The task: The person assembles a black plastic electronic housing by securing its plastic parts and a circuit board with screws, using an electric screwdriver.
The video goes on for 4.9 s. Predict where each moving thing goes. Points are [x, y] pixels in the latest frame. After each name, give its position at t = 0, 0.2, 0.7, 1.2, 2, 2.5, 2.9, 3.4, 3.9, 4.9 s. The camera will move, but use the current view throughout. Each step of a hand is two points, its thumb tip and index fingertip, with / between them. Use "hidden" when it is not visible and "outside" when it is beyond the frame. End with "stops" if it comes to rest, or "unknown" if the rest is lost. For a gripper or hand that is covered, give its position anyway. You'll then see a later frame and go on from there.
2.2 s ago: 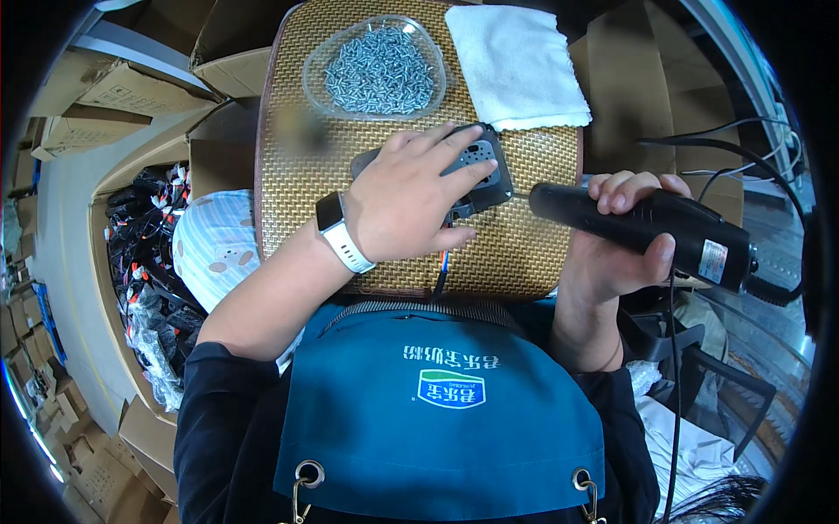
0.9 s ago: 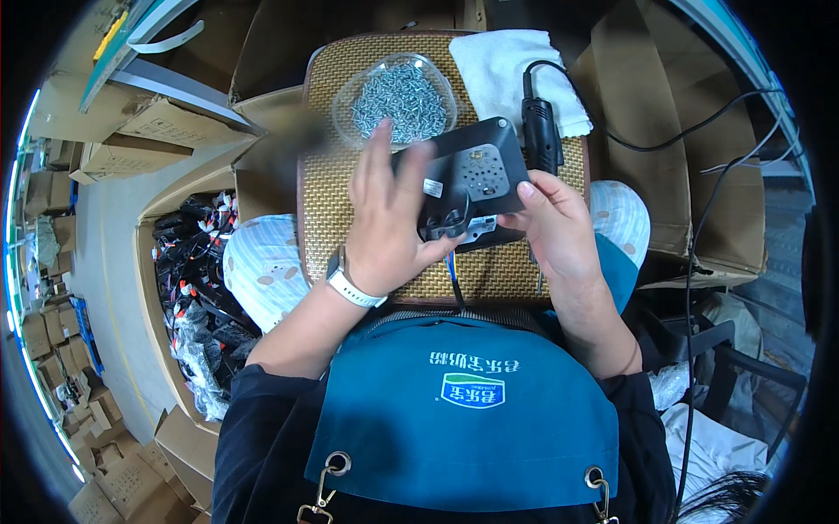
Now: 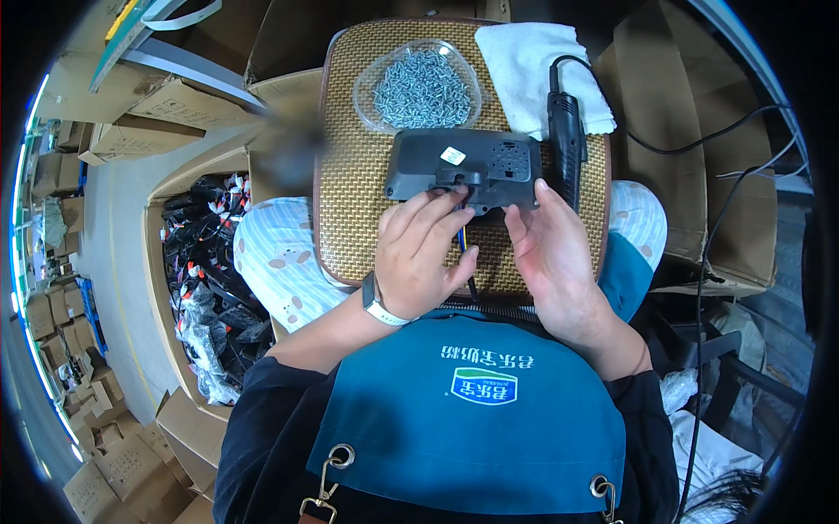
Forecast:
black plastic back cover with speaker holes: [463, 168] [481, 143] [405, 73] [395, 77] [395, 75] [398, 78] [392, 84] [381, 88] [377, 94] [434, 131]
left hand: [468, 246]/[468, 213] [454, 268]/[432, 210] [395, 131]/[369, 51] [390, 132]/[363, 59] [391, 133]/[357, 58] unknown
right hand: [543, 182]/[526, 180] [579, 168]/[555, 161] [463, 47]/[447, 61] [463, 66]/[457, 77] [467, 67]/[461, 70] [466, 80]/[475, 69] [468, 90]/[473, 78] [463, 88]/[470, 78] [457, 92]/[456, 79] [437, 43]/[439, 55]

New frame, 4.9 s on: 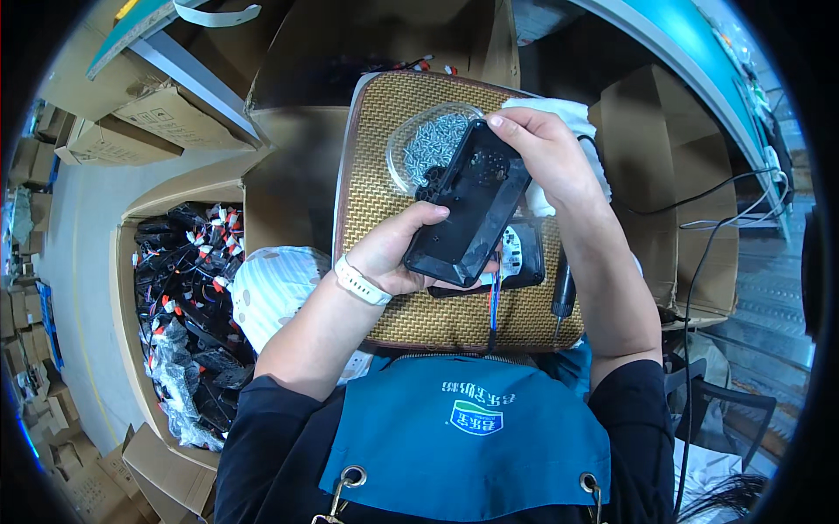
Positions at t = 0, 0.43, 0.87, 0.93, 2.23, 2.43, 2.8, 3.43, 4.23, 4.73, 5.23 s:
black plastic back cover with speaker holes: [469, 203] [465, 204] [466, 208] [466, 208] [460, 203] [461, 204] [462, 207] [480, 218] [474, 217] [487, 230] [461, 205]
left hand: [443, 205]/[483, 214] [441, 204]/[481, 218] [443, 205]/[482, 217] [442, 205]/[480, 215] [440, 201]/[480, 212] [440, 201]/[479, 213] [440, 204]/[478, 212] [437, 211]/[485, 219] [429, 208]/[484, 221] [434, 214]/[498, 239] [422, 195]/[470, 205]
right hand: [487, 117]/[478, 125] [473, 124]/[472, 122] [478, 133]/[475, 134] [478, 130]/[474, 129] [476, 127]/[475, 124] [480, 124]/[478, 120] [477, 130]/[471, 124] [499, 132]/[483, 137] [504, 127]/[479, 136] [514, 142]/[491, 148] [495, 113]/[466, 112]

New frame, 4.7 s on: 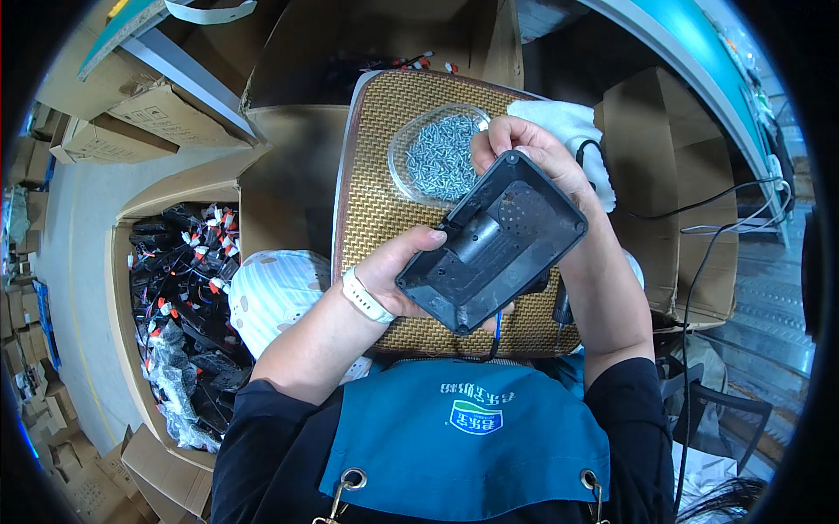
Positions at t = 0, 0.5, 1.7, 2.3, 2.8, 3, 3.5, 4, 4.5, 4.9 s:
black plastic back cover with speaker holes: [492, 241] [465, 213] [481, 229] [508, 264] [505, 266] [502, 256] [450, 199] [445, 187] [478, 257] [459, 277]
black housing with circuit board and wires: [537, 283] [537, 283] [537, 283] [537, 283] [537, 283] [537, 283] [537, 283] [537, 283] [537, 283] [497, 272]
left hand: [437, 224]/[502, 248] [424, 203]/[474, 212] [432, 215]/[484, 228] [453, 250]/[516, 281] [446, 259]/[518, 292] [440, 252]/[514, 285] [385, 188]/[462, 190] [446, 265]/[442, 180] [451, 302]/[475, 227] [447, 330]/[453, 258]
right hand: [523, 150]/[497, 155] [502, 118]/[470, 115] [506, 141]/[478, 137] [558, 180]/[521, 187] [549, 204]/[529, 198] [559, 182]/[520, 183] [499, 104]/[474, 112] [567, 99]/[517, 95] [544, 297]/[542, 253] [492, 317]/[484, 295]

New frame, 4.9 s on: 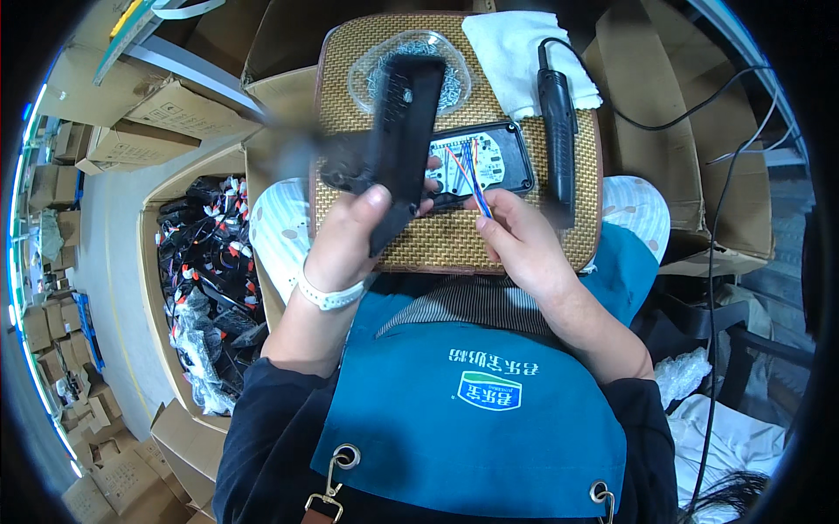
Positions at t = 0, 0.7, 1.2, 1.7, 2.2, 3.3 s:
black plastic back cover with speaker holes: [400, 151] [462, 137] [473, 152] [479, 159] [475, 167] [450, 149]
black housing with circuit board and wires: [467, 165] [506, 166] [497, 177] [483, 187] [478, 187] [456, 202]
left hand: [376, 190]/[406, 147] [464, 188]/[438, 112] [464, 206]/[453, 125] [463, 203]/[474, 128] [445, 215]/[444, 134] [435, 179]/[348, 113]
right hand: [478, 224]/[470, 204] [492, 194]/[489, 181] [492, 196]/[499, 182] [515, 201]/[514, 143] [513, 189]/[490, 136] [502, 186]/[473, 135]

